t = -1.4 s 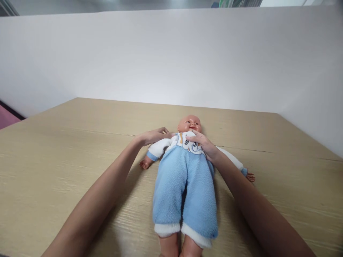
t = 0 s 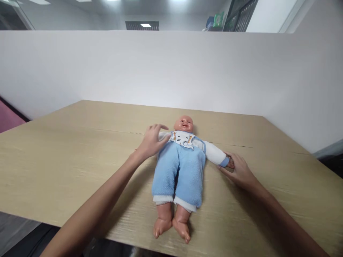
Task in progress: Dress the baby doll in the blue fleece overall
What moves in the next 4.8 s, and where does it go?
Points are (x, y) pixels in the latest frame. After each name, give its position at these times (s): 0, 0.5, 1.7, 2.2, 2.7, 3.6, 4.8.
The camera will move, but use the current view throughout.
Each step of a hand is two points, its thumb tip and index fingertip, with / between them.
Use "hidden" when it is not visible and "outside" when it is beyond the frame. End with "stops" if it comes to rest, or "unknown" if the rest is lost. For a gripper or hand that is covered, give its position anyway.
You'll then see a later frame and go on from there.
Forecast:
left hand: (170, 137)/(169, 131) (201, 141)/(200, 139) (194, 134)/(192, 136) (191, 132)/(189, 132) (192, 135)/(190, 133) (190, 132)/(188, 128) (161, 145)/(161, 148)
right hand: (219, 166)/(222, 154) (220, 149)/(225, 142) (205, 140)/(205, 143) unknown

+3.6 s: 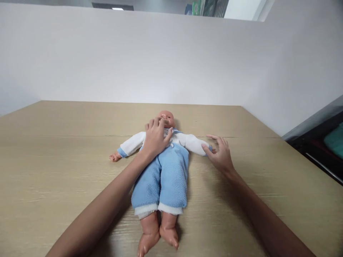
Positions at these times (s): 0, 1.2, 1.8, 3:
left hand: (172, 129)/(170, 125) (141, 147)/(142, 150) (141, 148)/(143, 153) (144, 147)/(144, 153)
right hand: (203, 146)/(207, 138) (183, 146)/(184, 145) (178, 150)/(183, 150) (187, 148)/(188, 147)

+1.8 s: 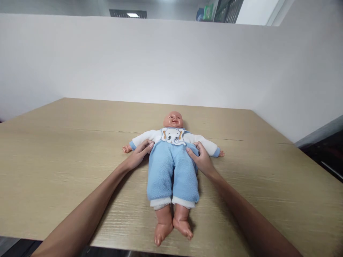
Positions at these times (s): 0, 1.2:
right hand: (188, 149)/(192, 149) (196, 147)/(196, 147)

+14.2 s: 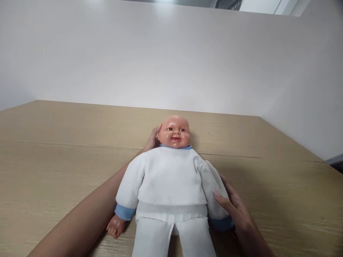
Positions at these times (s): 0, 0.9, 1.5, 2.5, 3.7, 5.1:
baby doll: (171, 200) (172, 193) (172, 192) (172, 179) stops
right hand: (215, 190)/(213, 172) (207, 205)/(215, 172) (201, 214)/(214, 174) outside unknown

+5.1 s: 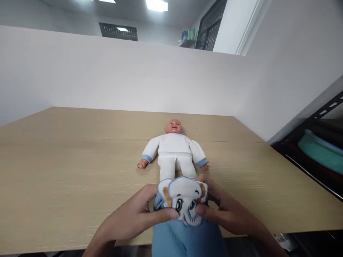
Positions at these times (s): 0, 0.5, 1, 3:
blue fleece overall: (185, 227) (189, 182) (202, 158) (189, 196)
left hand: (178, 211)/(176, 197) (179, 171)/(184, 159) unknown
right hand: (197, 213)/(195, 201) (202, 174)/(188, 164) (198, 157)/(185, 147) (192, 196)/(184, 179)

